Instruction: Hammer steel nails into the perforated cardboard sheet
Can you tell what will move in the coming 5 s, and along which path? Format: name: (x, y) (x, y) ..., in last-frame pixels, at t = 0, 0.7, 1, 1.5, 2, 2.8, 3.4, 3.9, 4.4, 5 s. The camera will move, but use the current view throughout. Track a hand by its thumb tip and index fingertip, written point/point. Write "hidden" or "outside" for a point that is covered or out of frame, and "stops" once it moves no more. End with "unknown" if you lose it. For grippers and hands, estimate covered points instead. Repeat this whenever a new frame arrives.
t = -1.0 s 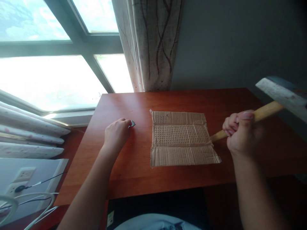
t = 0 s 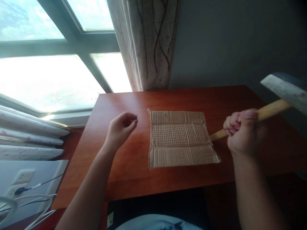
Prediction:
wooden-handled hammer: (271, 110) (273, 111) (273, 110) (273, 111) (274, 110) (271, 110) (191, 108) (183, 101) (181, 104) (183, 105)
steel nail: (137, 118) (161, 110) (161, 112) (162, 112) (162, 112) (163, 113) stops
left hand: (139, 122)/(136, 120) (161, 112)/(162, 112) (161, 113)/(162, 113) (161, 113)/(162, 113) (162, 113)/(163, 113) (162, 114)/(163, 114) (162, 114)/(164, 114) (162, 114)/(164, 114) (162, 114)/(164, 115) (162, 121)/(164, 114)
right hand: (249, 111)/(243, 124) (251, 112)/(244, 125) (250, 111)/(244, 125) (250, 111)/(244, 125) (249, 111)/(245, 125) (249, 111)/(242, 124) (190, 114)/(203, 123) (179, 107)/(196, 114) (180, 110)/(194, 115) (181, 111)/(195, 117)

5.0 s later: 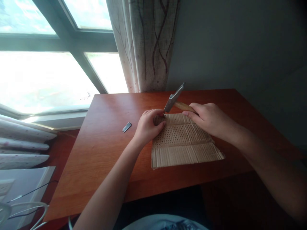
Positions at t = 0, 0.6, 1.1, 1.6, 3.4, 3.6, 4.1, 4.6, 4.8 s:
wooden-handled hammer: (184, 107) (182, 104) (181, 105) (179, 109) (216, 95) (253, 97) (244, 96) (241, 97) (243, 99)
left hand: (163, 123)/(165, 115) (164, 124)/(163, 113) (165, 124)/(163, 113) (165, 124)/(164, 113) (165, 124)/(160, 108) (165, 124)/(160, 108) stops
right hand: (182, 113)/(195, 118) (182, 110)/(194, 115) (181, 110)/(191, 116) (180, 114)/(189, 119) (206, 99)/(211, 107) (231, 90)/(229, 103) (229, 90)/(222, 103) (225, 92)/(219, 98) (225, 97)/(220, 103)

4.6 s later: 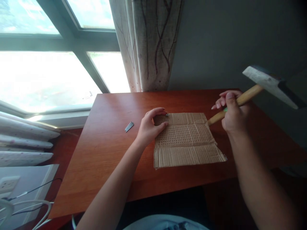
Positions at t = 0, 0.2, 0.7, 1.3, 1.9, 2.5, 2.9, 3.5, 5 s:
wooden-handled hammer: (247, 96) (249, 99) (254, 102) (261, 108) (263, 107) (264, 108) (262, 108) (262, 109) (263, 111)
steel nail: hidden hidden hidden hidden (135, 132) (167, 107) (163, 110) (163, 112) (164, 113)
left hand: (167, 123)/(164, 110) (166, 123)/(164, 109) (131, 118)/(130, 119) (131, 127)/(130, 128) (134, 133)/(133, 135) (166, 111)/(165, 108) (164, 112)/(163, 111) (164, 114)/(164, 114) (163, 115)/(164, 114)
right hand: (230, 92)/(224, 98) (230, 96)/(224, 103) (236, 97)/(228, 106) (239, 102)/(233, 113) (240, 102)/(235, 114) (240, 103)/(235, 113) (237, 103)/(233, 114) (237, 105)/(233, 115) (236, 106)/(233, 115)

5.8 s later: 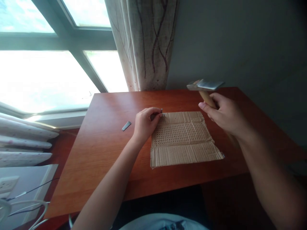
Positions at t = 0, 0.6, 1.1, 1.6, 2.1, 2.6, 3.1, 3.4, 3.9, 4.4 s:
wooden-handled hammer: (208, 100) (177, 104) (182, 101) (178, 104) (177, 104) (175, 104) (176, 105) (174, 109) (174, 109) (207, 92)
left hand: (160, 115)/(161, 114) (160, 115)/(162, 114) (161, 115)/(162, 113) (161, 117)/(162, 115) (163, 120)/(160, 111) stops
right hand: (198, 105)/(205, 108) (177, 111)/(191, 115) (179, 108)/(193, 114) (178, 111)/(189, 116) (177, 111)/(188, 115) (177, 110)/(187, 115) (177, 111)/(185, 116) (175, 114)/(182, 118) (175, 115)/(182, 119) (197, 95)/(205, 102)

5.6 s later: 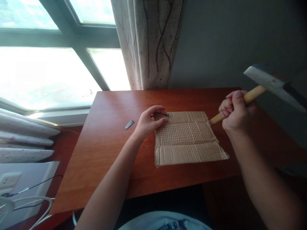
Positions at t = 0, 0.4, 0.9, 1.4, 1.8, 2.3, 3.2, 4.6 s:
wooden-handled hammer: (251, 95) (253, 96) (251, 97) (254, 97) (255, 99) (258, 100) (257, 102) (255, 103)
left hand: (167, 120)/(165, 110) (167, 118)/(165, 110) (131, 117)/(132, 119) (127, 124)/(128, 124) (129, 123)/(128, 124) (130, 123)/(128, 124) (164, 110)/(164, 110) (163, 111)/(164, 111)
right hand: (233, 92)/(232, 101) (233, 92)/(235, 106) (236, 92)/(234, 109) (236, 93)/(236, 111) (237, 95)/(236, 112) (243, 95)/(239, 113) (239, 97)/(237, 114) (236, 98)/(237, 114)

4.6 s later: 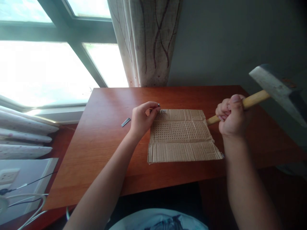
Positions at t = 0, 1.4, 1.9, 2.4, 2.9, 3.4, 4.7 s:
wooden-handled hammer: (252, 100) hidden (188, 98) (179, 96) (177, 101) (177, 99) (217, 88)
left hand: (158, 108)/(160, 108) (158, 111)/(160, 110) (159, 111)/(161, 110) (159, 111)/(161, 110) (158, 114)/(159, 103) (161, 118)/(160, 104) (161, 117)/(160, 104)

